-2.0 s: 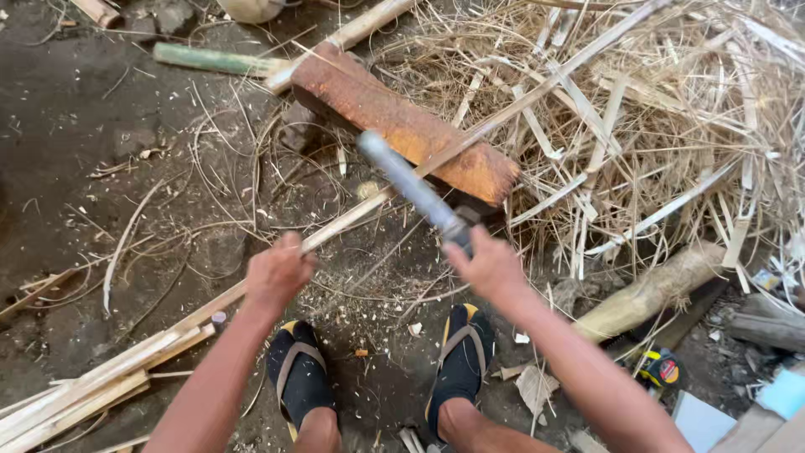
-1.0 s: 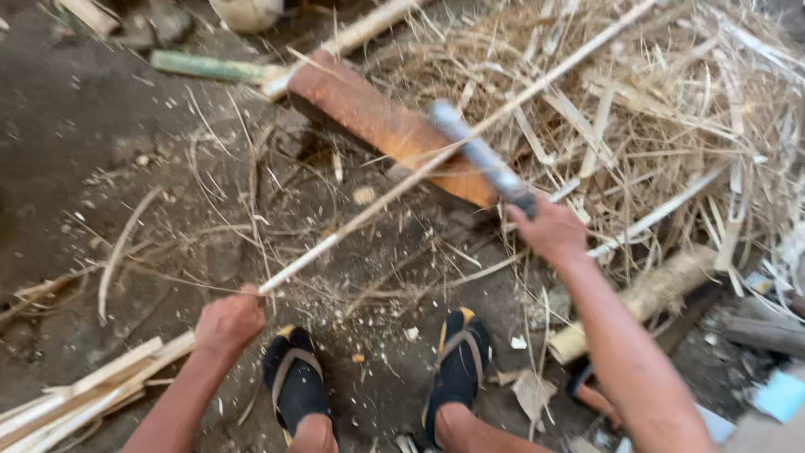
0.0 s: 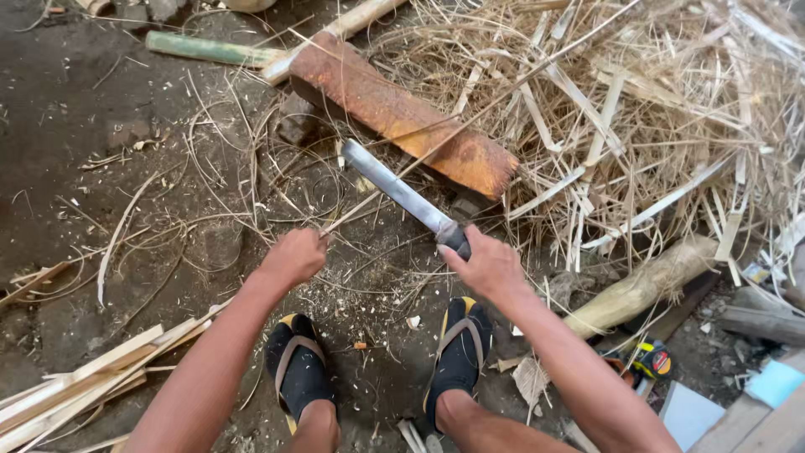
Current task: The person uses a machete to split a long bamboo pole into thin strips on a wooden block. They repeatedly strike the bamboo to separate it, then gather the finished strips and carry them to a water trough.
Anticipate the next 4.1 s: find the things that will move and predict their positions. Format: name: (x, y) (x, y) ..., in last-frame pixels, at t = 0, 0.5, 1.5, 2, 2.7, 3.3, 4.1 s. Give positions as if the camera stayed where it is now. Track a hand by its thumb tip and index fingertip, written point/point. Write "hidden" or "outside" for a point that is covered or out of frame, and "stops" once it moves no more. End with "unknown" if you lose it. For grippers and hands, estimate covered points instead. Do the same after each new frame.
machete with dark handle: (413, 201) (436, 189) (499, 148) (508, 154) (518, 155) (398, 237) (436, 195)
long thin bamboo strip: (346, 219) (325, 231) (350, 209) (341, 227) (330, 226) stops
left hand: (323, 239)/(313, 258) (260, 283)/(249, 291) (305, 243)/(302, 249) (263, 276)/(255, 286) (241, 290)/(236, 293) (294, 254)/(289, 261) (307, 255)/(302, 263)
right hand: (435, 258)/(461, 254) (460, 230)/(484, 235) (504, 204)/(530, 209) (511, 196)/(533, 199) (530, 198)/(554, 203) (446, 267)/(469, 260) (450, 246)/(472, 253)

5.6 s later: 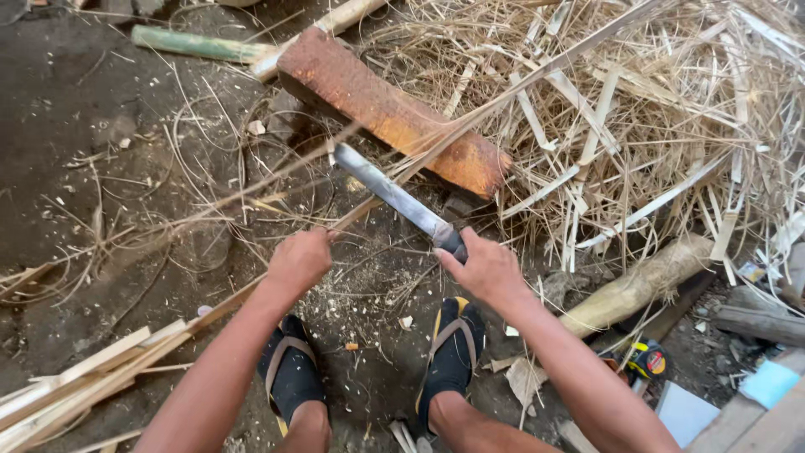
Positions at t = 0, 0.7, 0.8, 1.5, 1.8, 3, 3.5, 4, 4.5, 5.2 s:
machete with dark handle: (409, 205) (553, 134) (530, 131) (442, 174) (406, 227) (430, 212) (392, 239) (434, 187) (410, 218) (419, 229)
long thin bamboo strip: (340, 226) (331, 233) (331, 227) (320, 231) (314, 240) (323, 241) (320, 232) (326, 230) (323, 234) (294, 246)
left hand: (329, 241)/(324, 250) (245, 297)/(240, 294) (251, 290)/(253, 287) (298, 257)/(290, 262) (264, 280)/(260, 285) (303, 259)/(301, 263) (298, 254)/(301, 257) (357, 214)/(351, 229) (336, 237)/(331, 237) (263, 266)/(258, 269)
right hand: (435, 266)/(461, 258) (550, 171)/(565, 195) (537, 176)/(558, 197) (459, 232)/(488, 241) (447, 254)/(475, 244) (464, 253)/(485, 252) (431, 264)/(458, 253) (449, 235)/(471, 238) (442, 259)/(471, 250) (465, 262)/(485, 238)

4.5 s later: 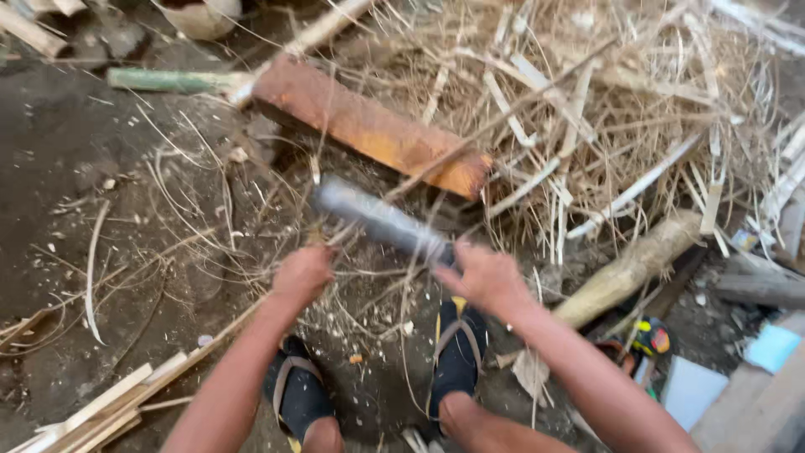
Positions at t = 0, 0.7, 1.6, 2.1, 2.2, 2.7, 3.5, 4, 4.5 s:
machete with dark handle: (398, 229) (409, 239) (392, 255) (475, 167) (506, 157) (592, 130) (434, 206) (545, 144) (578, 128)
long thin bamboo strip: (314, 254) (288, 269) (308, 272) (281, 285) (280, 289) (264, 282) (297, 276) (269, 304) (258, 309)
left hand: (328, 255)/(324, 256) (259, 293)/(255, 296) (317, 258)/(312, 252) (269, 303)/(263, 306) (257, 308)/(251, 302) (220, 330)/(201, 337) (291, 283)/(286, 293) (231, 335)/(227, 339) (208, 357)/(206, 358)
right hand: (434, 266)/(462, 253) (457, 266)/(475, 240) (428, 281)/(450, 272) (488, 217)/(512, 223) (507, 209)/(527, 221) (586, 174)/(595, 197) (454, 254)/(485, 246) (543, 189)/(564, 202) (574, 168)/(587, 189)

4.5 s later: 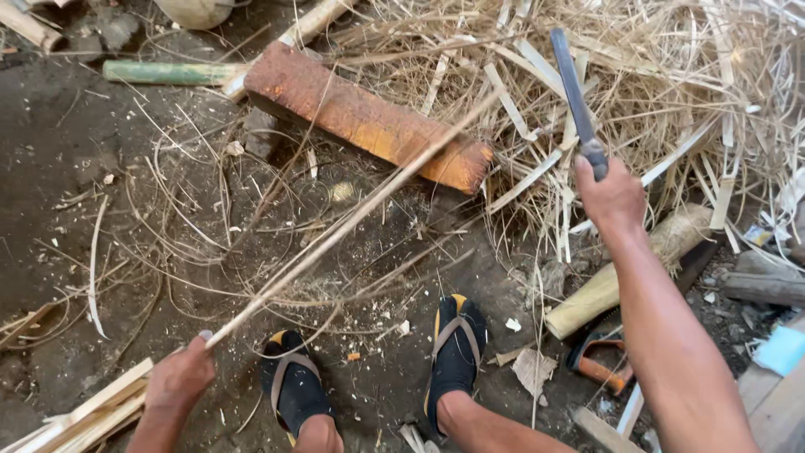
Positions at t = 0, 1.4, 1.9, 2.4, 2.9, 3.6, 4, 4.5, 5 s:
machete with dark handle: (582, 120) (488, 146) (505, 130) (566, 107) (605, 114) (540, 204) (531, 193) (552, 189) (566, 191)
long thin bamboo strip: (258, 302) (259, 301) (259, 300) (247, 306) (249, 305) (262, 298) (262, 298) (264, 219) (315, 200)
small bunch of bamboo shavings: hidden hidden hidden hidden hidden (338, 284) (342, 264) (314, 187) (384, 170)
left hand: (208, 349)/(206, 351) (252, 306)/(243, 319) (256, 310)/(248, 319) (229, 334)/(221, 338) (193, 354)/(190, 350) (295, 320)/(290, 310) (368, 266)/(367, 267) (352, 148)/(352, 154) (494, 175)/(490, 149)
right hand: (577, 162)/(591, 183) (510, 192)/(528, 208) (514, 180)/(542, 187) (566, 149)/(580, 176) (597, 154)/(609, 180) (525, 245)/(532, 261) (516, 239)/(513, 252) (528, 238)/(524, 248) (538, 234)/(528, 242)

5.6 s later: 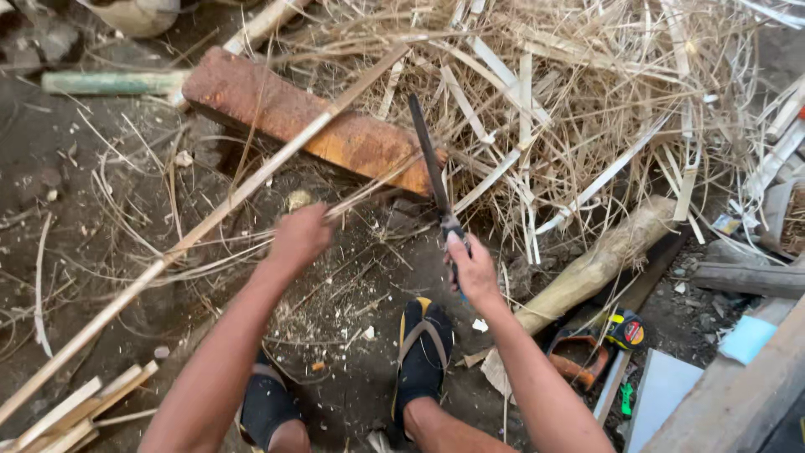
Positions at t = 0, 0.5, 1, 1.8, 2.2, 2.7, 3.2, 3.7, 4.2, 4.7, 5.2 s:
machete with dark handle: (440, 196) (473, 198) (463, 195) (460, 208) stops
long thin bamboo strip: (208, 224) (208, 224) (208, 224) (24, 409) outside outside outside hidden hidden hidden hidden
small bunch of bamboo shavings: (308, 221) (367, 207) (605, 106) hidden hidden hidden hidden hidden hidden hidden hidden
loose bunch of bamboo shavings: (126, 189) (126, 189) (126, 189) (126, 189) (126, 189) (126, 189) (126, 189) (220, 211) (279, 232) (284, 247) (302, 68)
left hand: (340, 218)/(331, 219) (391, 202)/(389, 201) (534, 185)/(598, 191) (153, 316)/(143, 320) outside outside (72, 244)/(19, 262) (254, 239)/(236, 211) (266, 254)/(227, 230) (269, 283)/(280, 268) (257, 194)/(255, 128)
right hand: (451, 238)/(448, 250) (462, 256)/(459, 254) (461, 269)/(455, 281) (368, 200)/(353, 166) (177, 345)/(189, 340) (58, 413)/(50, 394) (246, 195)/(289, 176) (311, 242)/(323, 227) (350, 267)/(382, 263) (266, 256)/(272, 252) (292, 105)/(298, 91)

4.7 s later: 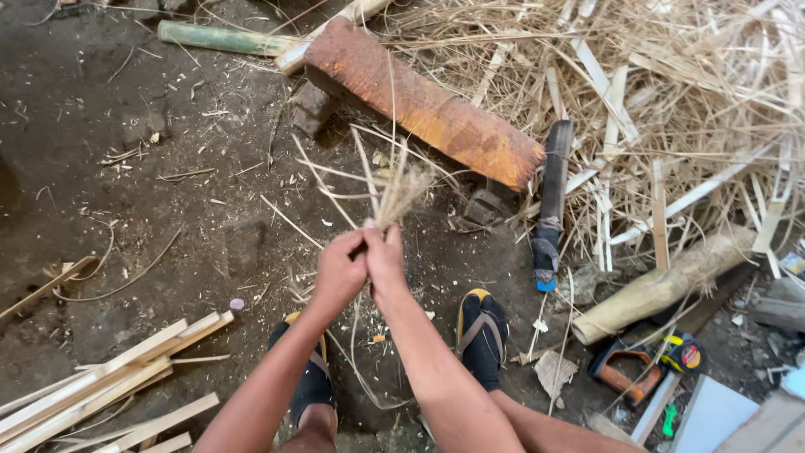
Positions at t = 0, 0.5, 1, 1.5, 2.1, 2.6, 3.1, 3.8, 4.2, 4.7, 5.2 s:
bundle of bamboo strips: (94, 388) (94, 388) (94, 388) (94, 388) outside outside outside outside (236, 224) (336, 156) (318, 166)
loose bunch of bamboo shavings: (377, 214) (469, 37) (657, 10) hidden hidden hidden hidden hidden hidden hidden hidden
left hand: (364, 245)/(373, 233) (435, 153)/(457, 88) (378, 166)/(381, 148) (185, 350)/(189, 339) (107, 420)/(110, 421) (88, 409)/(99, 408) (47, 432)/(78, 407) (214, 333)/(232, 335) (334, 243)/(301, 177) (332, 208)/(307, 148) (341, 184)/(330, 128)
right hand: (367, 219)/(367, 216) (474, 71)/(473, 59) (542, 86)/(544, 94) (180, 327)/(181, 316) (100, 355)/(100, 337) (96, 360)/(106, 341) (92, 428)/(121, 388) (217, 287)/(196, 255) (485, 109)/(465, 92) (592, 5)/(604, 4) (494, 49)/(512, 38)

